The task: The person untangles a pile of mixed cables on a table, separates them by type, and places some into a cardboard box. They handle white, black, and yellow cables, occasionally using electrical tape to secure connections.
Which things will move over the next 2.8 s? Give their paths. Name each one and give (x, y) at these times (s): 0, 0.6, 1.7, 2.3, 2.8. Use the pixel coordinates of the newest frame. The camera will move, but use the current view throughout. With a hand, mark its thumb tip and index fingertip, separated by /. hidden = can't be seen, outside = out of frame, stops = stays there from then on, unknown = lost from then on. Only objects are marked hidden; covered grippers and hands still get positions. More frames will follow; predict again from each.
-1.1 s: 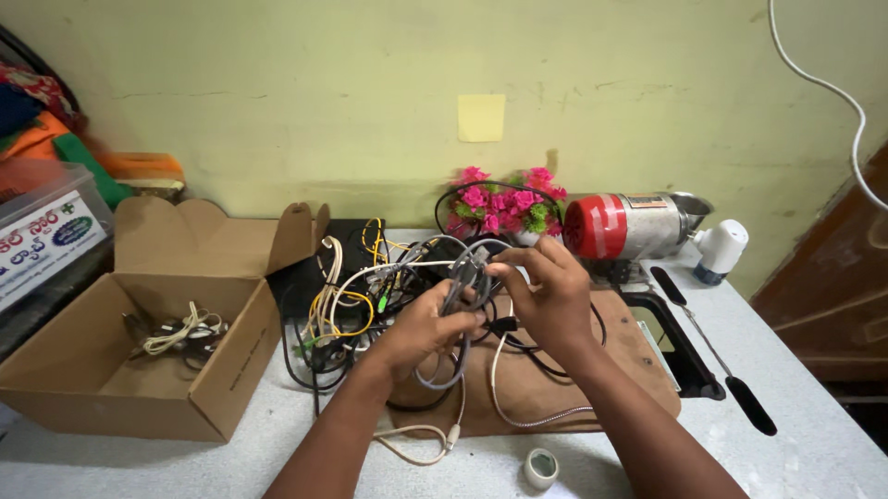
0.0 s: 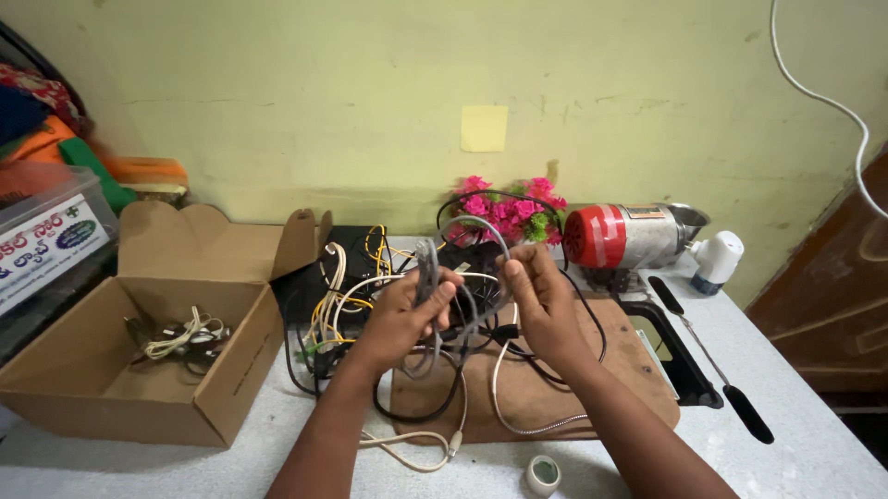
gray cable: (437, 291) (460, 314) (386, 296) (441, 310) (400, 300)
white braided cable: (494, 391) (494, 391) (497, 401) (496, 410) (496, 410)
left hand: (452, 286)/(459, 285) (465, 298)/(489, 304) (405, 267)/(420, 276) (454, 293)/(468, 317) (388, 256)/(426, 273)
right hand: (509, 267)/(501, 269) (477, 298)/(485, 293) (493, 339)/(500, 326) (486, 309)/(497, 276) (483, 303)/(458, 310)

